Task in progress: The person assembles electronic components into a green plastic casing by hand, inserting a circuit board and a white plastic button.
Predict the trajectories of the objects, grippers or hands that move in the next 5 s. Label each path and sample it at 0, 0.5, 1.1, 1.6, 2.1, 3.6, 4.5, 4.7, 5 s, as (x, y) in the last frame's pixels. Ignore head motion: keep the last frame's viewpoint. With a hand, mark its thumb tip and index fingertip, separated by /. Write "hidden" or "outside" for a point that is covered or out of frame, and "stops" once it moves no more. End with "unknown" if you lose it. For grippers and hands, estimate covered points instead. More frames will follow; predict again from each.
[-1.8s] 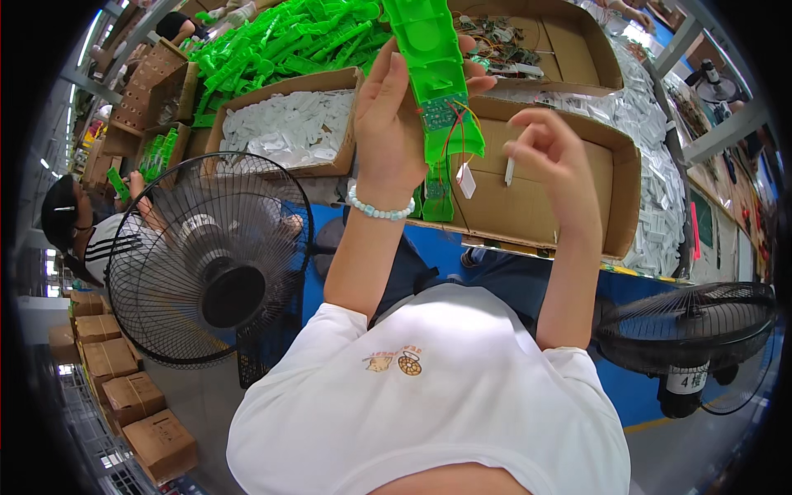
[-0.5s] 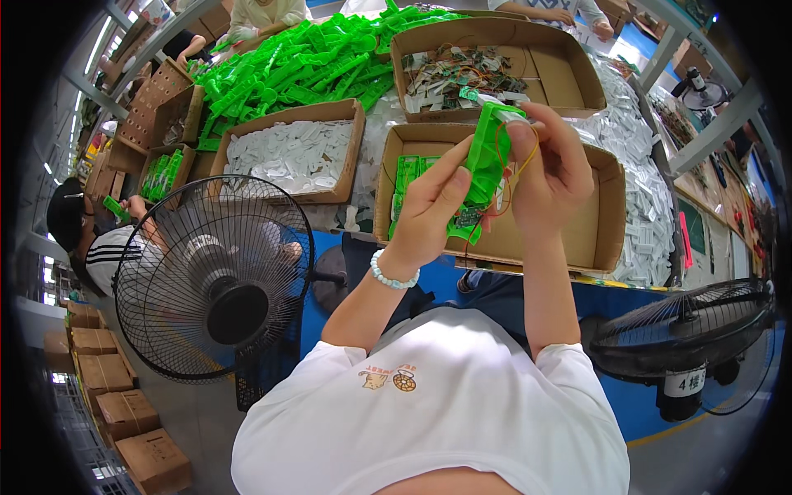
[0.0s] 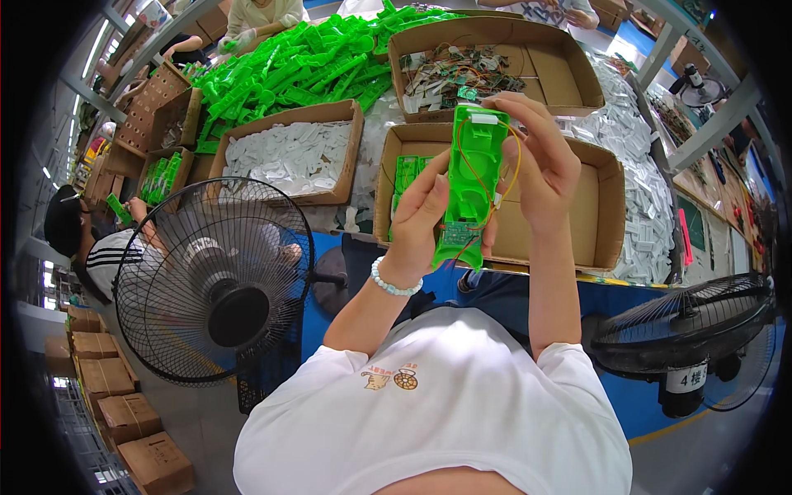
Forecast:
green plastic casing: (471, 183) (481, 197) (456, 171) (446, 178) (406, 175) (343, 268) (356, 182) (373, 178) (390, 176)
circuit board with wires and white tab: (462, 235) (461, 253) (446, 220) (444, 224) (409, 207) (353, 295) (377, 212) (393, 208) (408, 201)
white oval plastic button: hidden hidden hidden hidden hidden hidden (396, 190) (412, 194) (423, 197)
circuit board with wires and white tab: hidden hidden (496, 199) (507, 181) (513, 170) (540, 87) stops
left hand: (438, 172)/(471, 145) (443, 189)/(494, 173) (422, 165)/(440, 164) (424, 176)/(436, 167) (380, 163)/(407, 154) (325, 269)/(355, 255) (342, 167)/(358, 152) (358, 164)/(377, 151) (382, 159)/(392, 148)
right hand: (506, 143)/(505, 98) (495, 136)/(494, 121) (484, 165)/(462, 139) (456, 158)/(456, 129) (517, 165)/(511, 157) (332, 175)/(330, 165) (398, 205)/(390, 173) (407, 205)/(407, 172) (416, 202)/(420, 166)

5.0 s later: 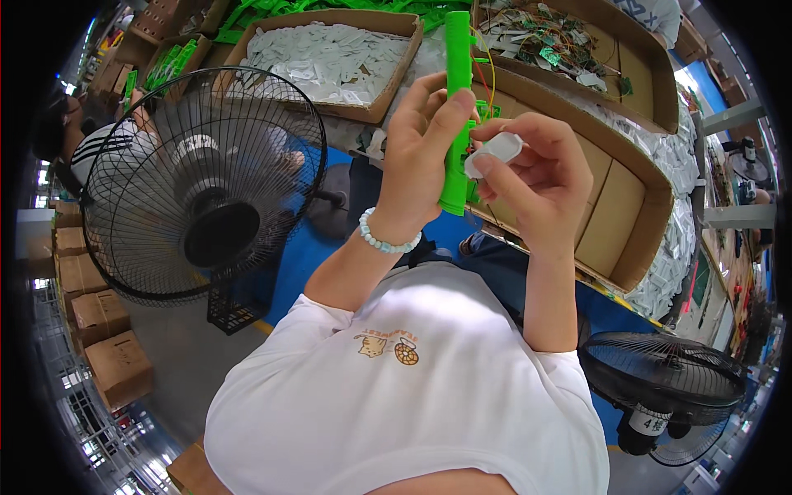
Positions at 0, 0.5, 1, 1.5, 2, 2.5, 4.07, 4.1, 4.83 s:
green plastic casing: (458, 114) (462, 109) (473, 122) (485, 123) (491, 120) (466, 122) (456, 127) (471, 128) (502, 159)
circuit board with wires and white tab: (470, 151) (471, 155) hidden hidden hidden hidden hidden hidden (499, 174)
white oval plastic button: (494, 153) (502, 163) (493, 153) (494, 153) (491, 153) (477, 150) (458, 162) (472, 161) hidden
left hand: (458, 91)/(467, 81) (463, 88)/(476, 82) (483, 101)/(485, 89) (478, 98)/(495, 93) (484, 106)/(488, 89) (447, 98)/(464, 85) (436, 116)/(450, 96) (426, 108)/(440, 90) (441, 143)/(440, 121)
right hand: (485, 157)/(501, 116) (499, 168)/(501, 144) (503, 155)/(501, 128) (501, 149)/(505, 132) (494, 145)/(499, 141) (479, 140)/(490, 143) (459, 186)/(475, 162) (466, 188)/(480, 168) (544, 149)/(552, 149)

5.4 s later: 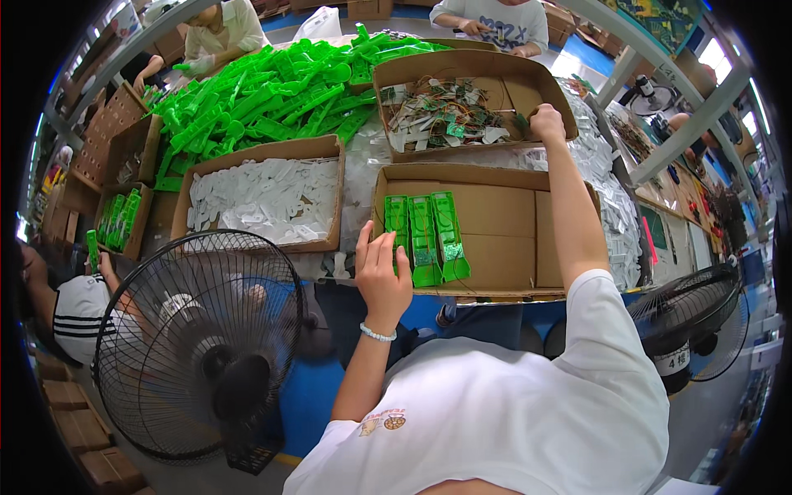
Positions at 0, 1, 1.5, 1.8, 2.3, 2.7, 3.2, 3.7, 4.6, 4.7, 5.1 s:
circuit board with wires and white tab: (522, 121) (502, 126) (447, 220) (437, 219) (477, 216) (482, 224) (486, 216) (489, 229) (448, 209) stops
green plastic casing: hidden hidden hidden hidden hidden hidden (361, 77) (396, 137) (437, 171) (438, 173) (444, 177)
left hand: (397, 248)/(393, 235) (412, 204)/(409, 177) (429, 224)/(428, 203) (423, 224)/(420, 206) (315, 94)/(313, 84) (317, 105)/(316, 97) (338, 59)/(361, 49) (389, 132)/(380, 103) (405, 189)/(409, 146) (406, 190)/(409, 147) (418, 200)/(415, 150)
right hand: (537, 115)/(539, 111) (522, 128)/(522, 110) (464, 212)/(460, 200) (452, 216)/(450, 206) (491, 220)/(488, 211) (497, 225)/(492, 218) (500, 218)/(497, 208) (503, 229)/(501, 220) (466, 204)/(460, 195) (468, 205)/(462, 197) (462, 208)/(458, 198)

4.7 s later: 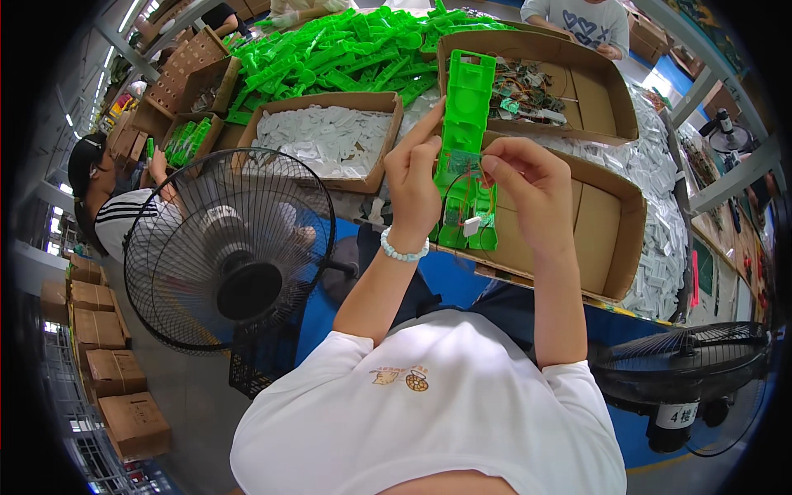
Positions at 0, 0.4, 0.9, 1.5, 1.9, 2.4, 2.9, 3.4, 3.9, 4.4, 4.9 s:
circuit board with wires and white tab: (464, 162) (464, 166) (468, 169) (469, 173) (468, 177) (477, 180) (475, 186) (477, 180) (466, 184) (467, 190) (446, 135)
green plastic casing: (467, 130) (469, 134) (475, 135) (477, 136) (477, 137) (486, 141) (496, 144) (481, 139) (478, 142) (480, 146) (448, 106)
left hand: (432, 140)/(443, 103) (442, 150)/(446, 105) (444, 159)/(446, 110) (446, 163)/(446, 110) (447, 164)/(450, 111) (456, 165)/(461, 114) (463, 178)/(465, 123) (457, 171)/(454, 107) (478, 179)/(455, 107) (480, 184)/(463, 113) (418, 96)/(449, 71)
right hand: (487, 162)/(485, 155) (482, 165)/(483, 157) (486, 168)/(487, 158) (485, 171)/(491, 160) (489, 174)/(495, 153) (498, 182)/(494, 146) (485, 181)/(488, 137) (500, 181)/(495, 137) (497, 185)/(491, 149) (497, 187)/(490, 153) (462, 234)/(456, 203)

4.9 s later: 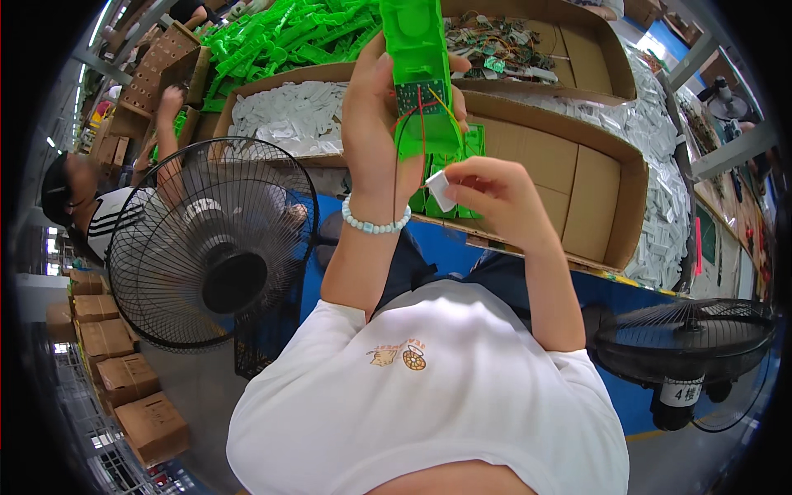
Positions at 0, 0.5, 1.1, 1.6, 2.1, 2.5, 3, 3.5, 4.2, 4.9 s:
circuit board with wires and white tab: (421, 98) (448, 163) (440, 205) (447, 207) (454, 183) (409, 190) (361, 264) (319, 225) (392, 147) (408, 148)
green plastic casing: (418, 64) (454, 111) (457, 152) (455, 157) (457, 143) (406, 148) (358, 233) (308, 194) (376, 111) (401, 118)
white oval plastic button: hidden hidden hidden hidden hidden hidden hidden hidden (405, 159) (423, 150)
left hand: (381, 56)/(417, 26) (429, 114)/(436, 75) (423, 158)/(452, 111) (428, 165)/(447, 130) (440, 166)/(430, 136) (383, 166)/(387, 135) (346, 245)/(361, 224) (291, 202)/(316, 182) (354, 114)/(358, 83) (379, 114)/(395, 83)
right hand: (449, 203)/(440, 171) (526, 86)/(550, 71) (499, 100)/(491, 58) (468, 121)/(464, 102) (448, 135)/(447, 115) (411, 135)/(404, 108) (336, 119)/(336, 111) (322, 82)/(321, 79) (424, 156)/(408, 142) (435, 149)/(418, 129)

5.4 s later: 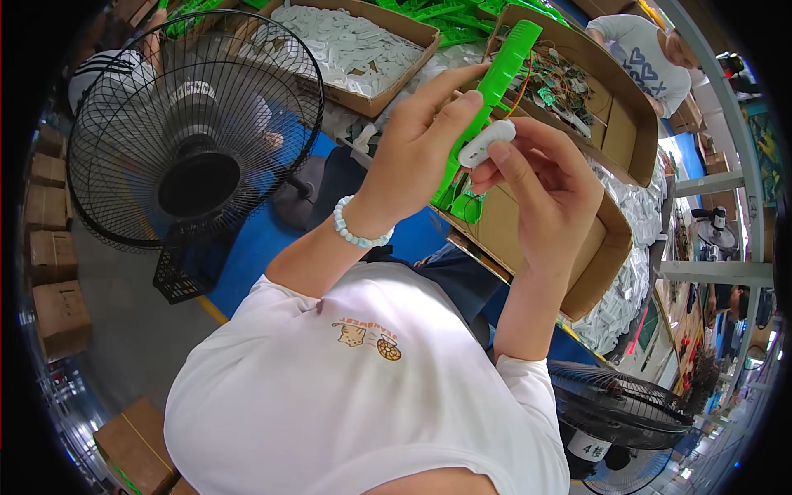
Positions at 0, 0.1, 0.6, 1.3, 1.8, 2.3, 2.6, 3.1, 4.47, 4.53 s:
circuit board with wires and white tab: hidden hidden hidden hidden hidden (464, 118) (483, 132) (527, 165) (494, 211) (494, 211)
green plastic casing: (486, 109) (490, 111) (493, 115) (511, 121) (512, 109) (464, 73) (470, 74) (532, 111) (498, 197) (499, 201)
white oval plastic button: (486, 144) (488, 144) (486, 150) (507, 159) (502, 152) (474, 134) (455, 123) (512, 153) hidden hidden
left hand: (474, 96)/(490, 77) (470, 97)/(490, 76) (474, 115)/(488, 85) (484, 117)/(501, 91) (479, 111)/(496, 83) (432, 67)/(486, 71) (439, 88)/(490, 72) (485, 113)/(500, 80) (430, 151)/(438, 128) (431, 151)/(439, 128)
right hand: (498, 149)/(501, 120) (499, 148)/(505, 121) (499, 148)/(502, 135) (519, 159)/(525, 156) (511, 153)/(516, 155) (503, 157)/(530, 135) (453, 162)/(505, 125) (501, 179)/(533, 161) (505, 191)/(521, 176) (499, 176)/(517, 157)

